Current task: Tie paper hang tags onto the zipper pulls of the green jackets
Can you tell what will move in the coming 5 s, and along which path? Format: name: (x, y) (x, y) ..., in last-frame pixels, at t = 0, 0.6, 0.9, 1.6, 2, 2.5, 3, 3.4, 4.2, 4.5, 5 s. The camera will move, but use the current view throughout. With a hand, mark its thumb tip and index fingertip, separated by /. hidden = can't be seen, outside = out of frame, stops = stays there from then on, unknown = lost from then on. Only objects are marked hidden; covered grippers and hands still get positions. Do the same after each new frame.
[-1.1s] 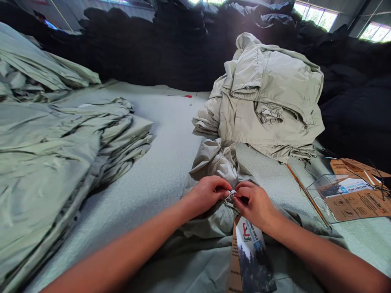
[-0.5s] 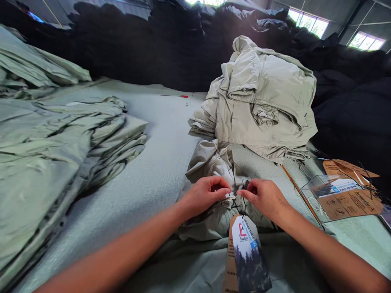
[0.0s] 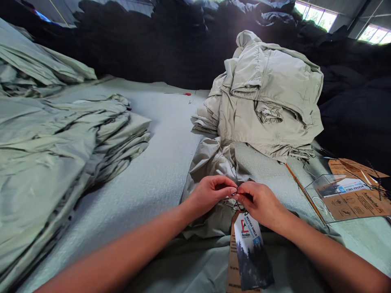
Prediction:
paper hang tags on black string: (249, 250) (249, 250) (249, 251) (249, 247) (248, 245) (242, 226) (242, 228) (242, 229) (232, 230) (232, 231) (233, 234)
left hand: (237, 191)/(238, 191) (236, 191)/(236, 194) (237, 192)/(237, 196) (239, 194)/(238, 197) (238, 196)/(238, 199) (241, 188)/(240, 196) (238, 194)/(231, 195) (230, 190)/(231, 192) (234, 187)/(234, 186) (234, 187)/(237, 190) (236, 191)/(238, 194)
right hand: (236, 196)/(239, 203) (236, 193)/(239, 190) (238, 189)/(238, 191) (239, 188)/(237, 189) (241, 185)/(241, 188) (242, 188)/(238, 188) (234, 197)/(232, 199) (238, 193)/(234, 196) (237, 188)/(236, 190) (239, 187)/(237, 191) (237, 193)/(239, 194)

